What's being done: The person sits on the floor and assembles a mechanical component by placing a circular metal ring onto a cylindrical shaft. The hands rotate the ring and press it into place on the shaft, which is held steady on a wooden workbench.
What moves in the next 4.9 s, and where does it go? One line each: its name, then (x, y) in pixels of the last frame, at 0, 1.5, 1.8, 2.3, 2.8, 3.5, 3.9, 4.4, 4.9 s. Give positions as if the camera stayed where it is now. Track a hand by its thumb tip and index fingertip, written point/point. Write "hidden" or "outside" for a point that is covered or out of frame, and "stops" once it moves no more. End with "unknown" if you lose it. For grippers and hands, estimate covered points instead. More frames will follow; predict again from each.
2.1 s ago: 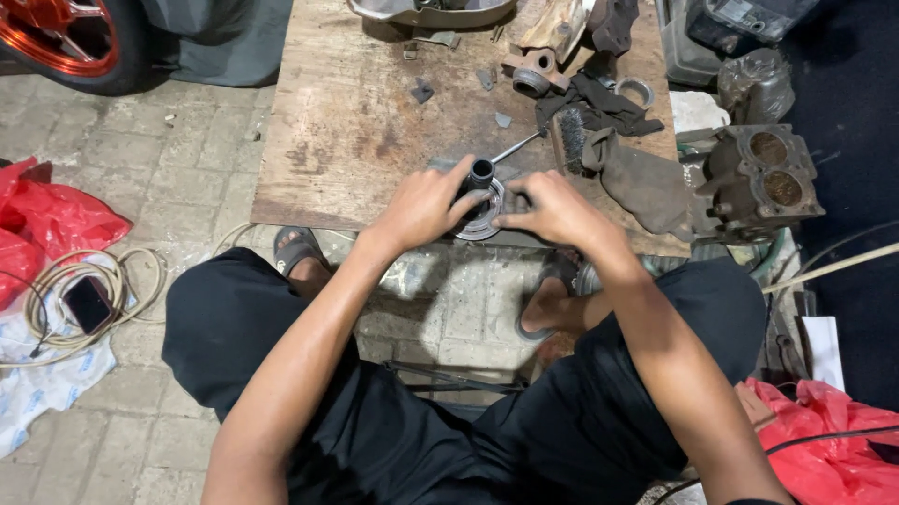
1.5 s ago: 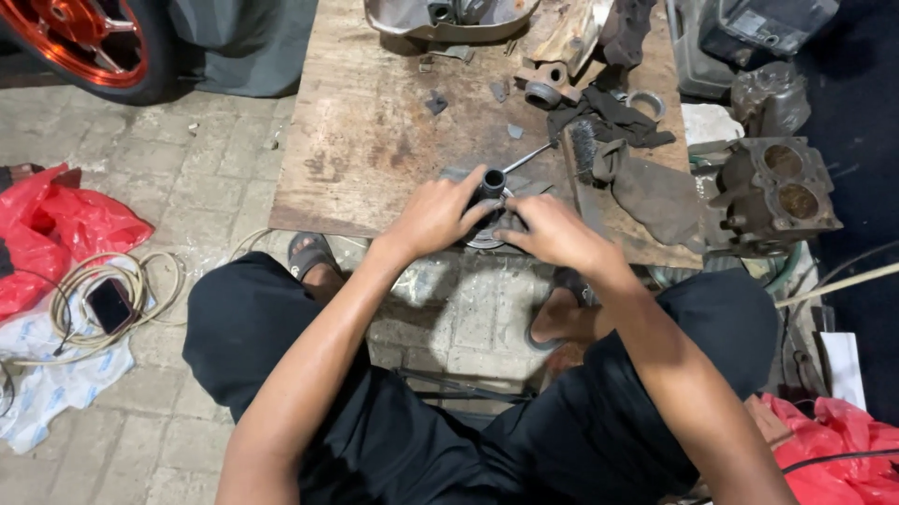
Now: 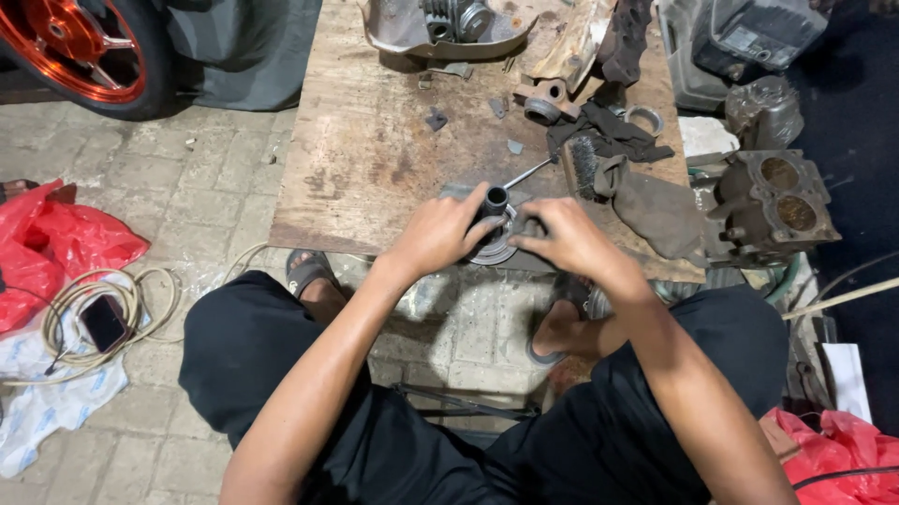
round metal ring assembly with dark shaft: (492, 233) (494, 234) (495, 235) (494, 234) (512, 229) (506, 237) (503, 237) stops
left hand: (495, 226)/(489, 189) (497, 228)/(492, 191) (496, 229)/(491, 192) (495, 229)/(488, 190) (516, 223)/(513, 188) (529, 231)/(513, 190) (528, 227)/(510, 192) (520, 229)/(503, 190) (513, 231)/(498, 190)
right hand: (515, 244)/(523, 230) (515, 255)/(513, 245) (512, 263)/(514, 253) (521, 246)/(530, 242) (539, 246)/(537, 230) (530, 258)/(536, 241) (525, 259)/(531, 245) (527, 254)/(526, 233) (520, 258)/(522, 236)

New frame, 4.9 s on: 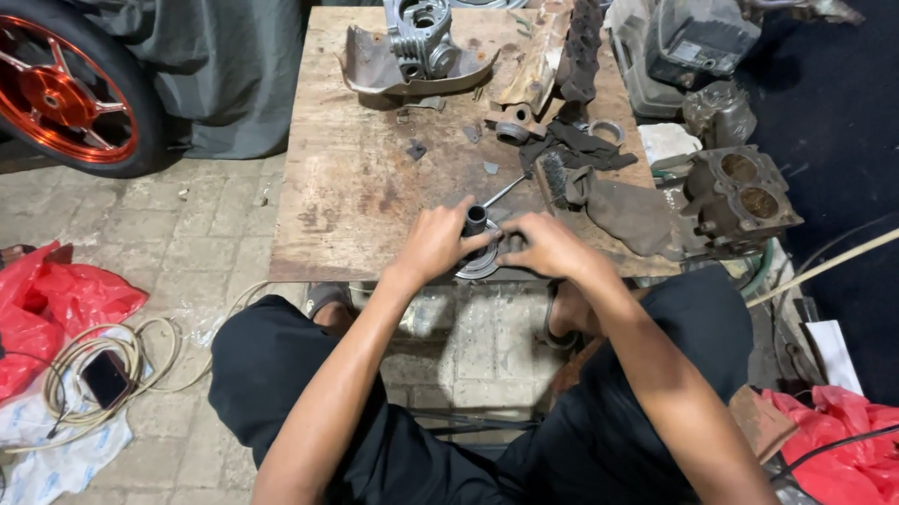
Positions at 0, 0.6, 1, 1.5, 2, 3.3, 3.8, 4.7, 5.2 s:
right hand: (500, 264)/(500, 244) (499, 265)/(499, 250) (486, 274)/(500, 262) (490, 273)/(499, 257) (497, 266)/(504, 249) (489, 263)/(504, 254) (506, 249)/(511, 225) (488, 266)/(498, 256) (487, 268)/(501, 252)

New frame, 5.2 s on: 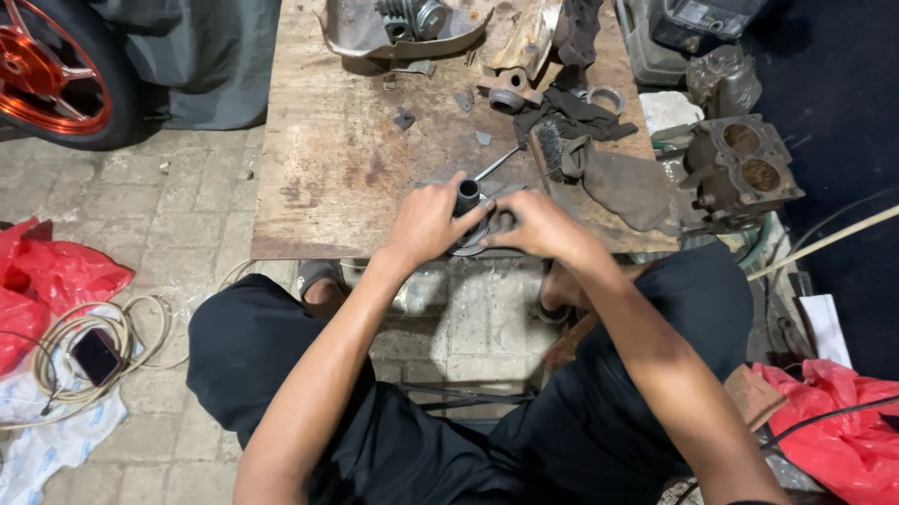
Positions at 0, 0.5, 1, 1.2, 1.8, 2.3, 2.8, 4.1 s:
left hand: (487, 210)/(463, 188) (486, 211)/(462, 187) (487, 210)/(460, 193) (487, 208)/(460, 192) (486, 210)/(462, 179) (473, 198)/(465, 195) (464, 220)/(460, 197) (462, 222)/(461, 206)
right hand: (483, 248)/(497, 231) (493, 243)/(509, 229) (485, 243)/(502, 227) (473, 249)/(497, 232) (490, 242)/(508, 228) (480, 241)/(498, 235) (508, 228)/(522, 230) (488, 246)/(499, 232)

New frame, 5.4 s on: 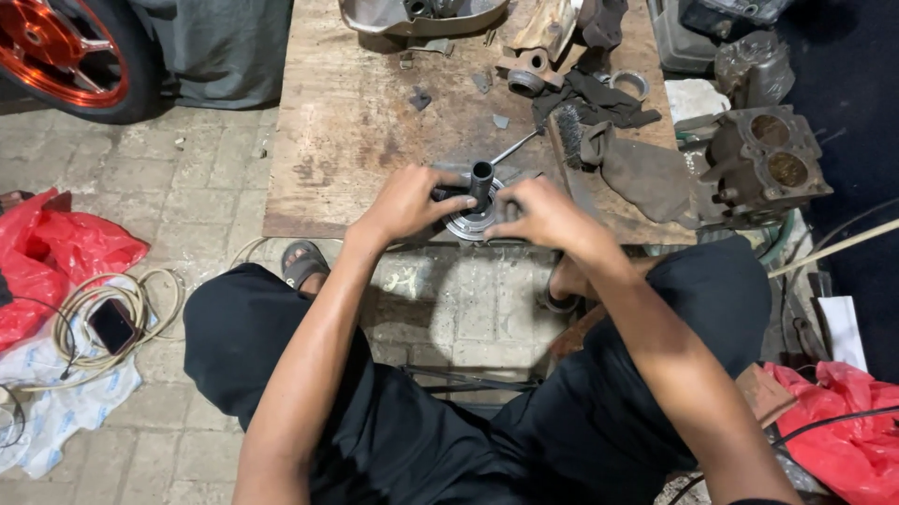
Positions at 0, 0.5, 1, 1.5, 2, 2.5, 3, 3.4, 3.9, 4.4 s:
right hand: (489, 239)/(503, 225) (489, 237)/(502, 223) (493, 233)/(506, 220) (504, 225)/(520, 215) (506, 225)/(522, 211) (497, 234)/(511, 217) (491, 233)/(506, 219) (487, 238)/(501, 225) (491, 233)/(506, 219) (502, 225)/(516, 216)

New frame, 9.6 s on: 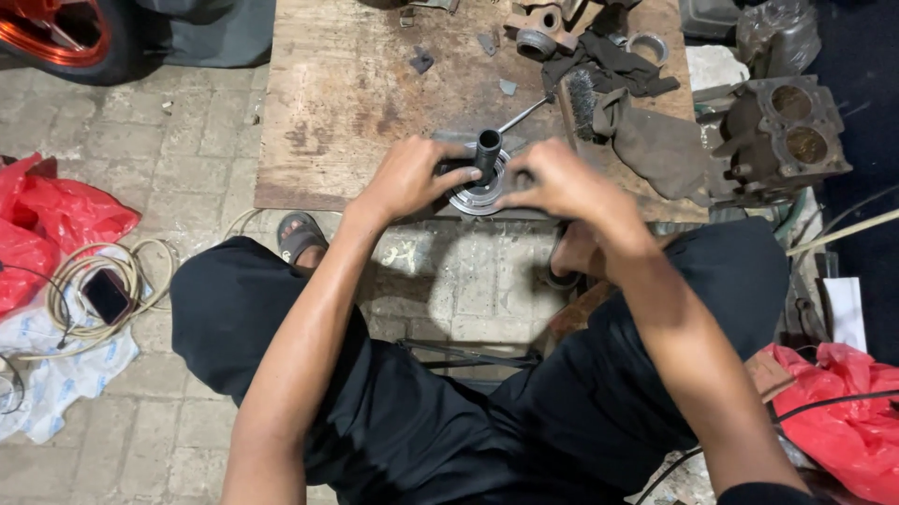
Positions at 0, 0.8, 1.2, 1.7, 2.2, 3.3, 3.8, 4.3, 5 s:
right hand: (505, 207)/(519, 194) (526, 198)/(511, 178) (518, 195)/(509, 184) (519, 195)/(507, 192) (506, 198)/(497, 196) (519, 199)/(511, 186) (511, 204)/(505, 193) stops

